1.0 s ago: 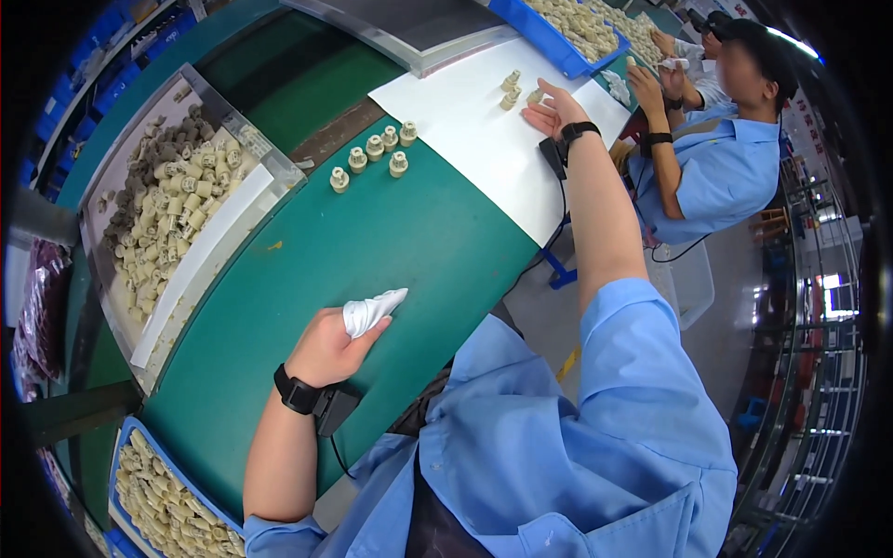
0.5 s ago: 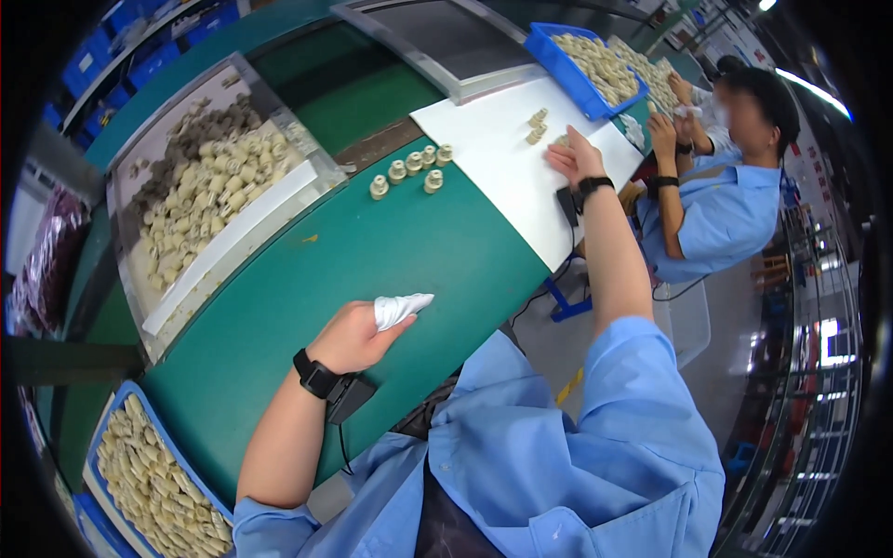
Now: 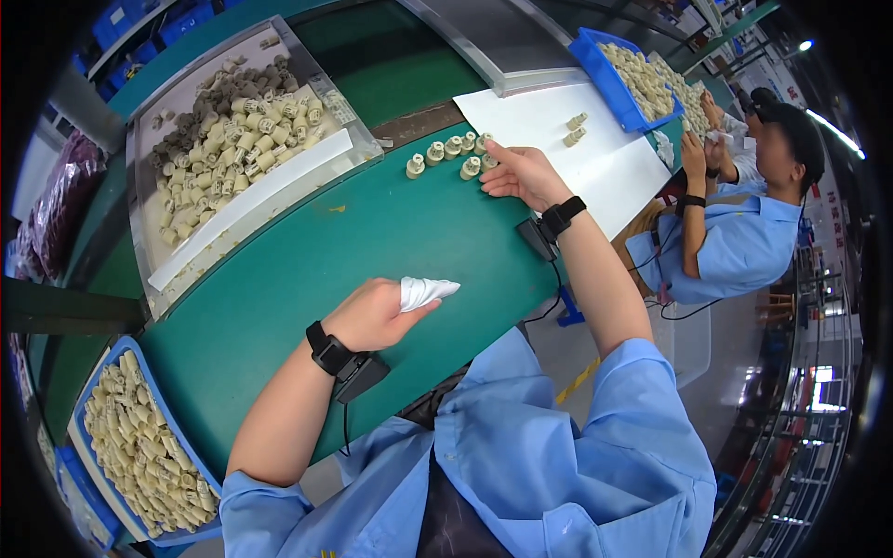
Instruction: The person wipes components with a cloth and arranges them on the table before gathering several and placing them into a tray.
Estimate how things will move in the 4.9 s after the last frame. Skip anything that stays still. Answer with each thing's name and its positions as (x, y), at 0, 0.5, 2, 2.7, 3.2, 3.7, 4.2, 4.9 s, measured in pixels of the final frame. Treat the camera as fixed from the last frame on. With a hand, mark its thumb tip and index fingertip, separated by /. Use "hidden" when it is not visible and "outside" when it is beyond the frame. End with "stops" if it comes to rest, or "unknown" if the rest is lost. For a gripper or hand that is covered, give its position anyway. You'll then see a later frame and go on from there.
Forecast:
cream plastic connector: (573, 137) (573, 137) (509, 159) (518, 172) (522, 183) (504, 165) stops
right hand: (493, 140)/(491, 160) (581, 120)/(572, 149) (509, 144)/(507, 155) (604, 146)/(602, 157) (503, 191)/(513, 188) (504, 173)/(506, 156) (597, 141)/(605, 141) (600, 146)/(591, 163)

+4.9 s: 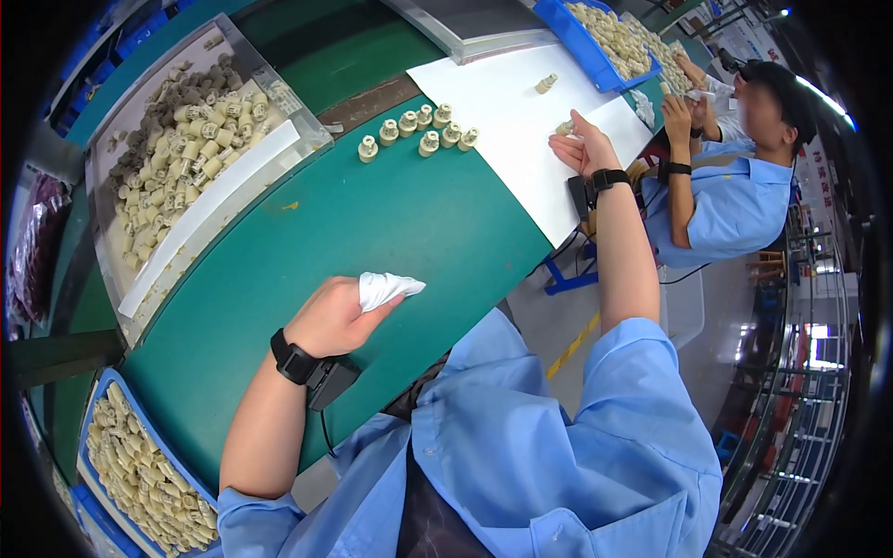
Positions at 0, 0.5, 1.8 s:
cream plastic connector: (565, 128) (539, 131) (461, 147)
right hand: (573, 107)/(565, 126) (550, 115)/(536, 130) (543, 71)/(535, 83)

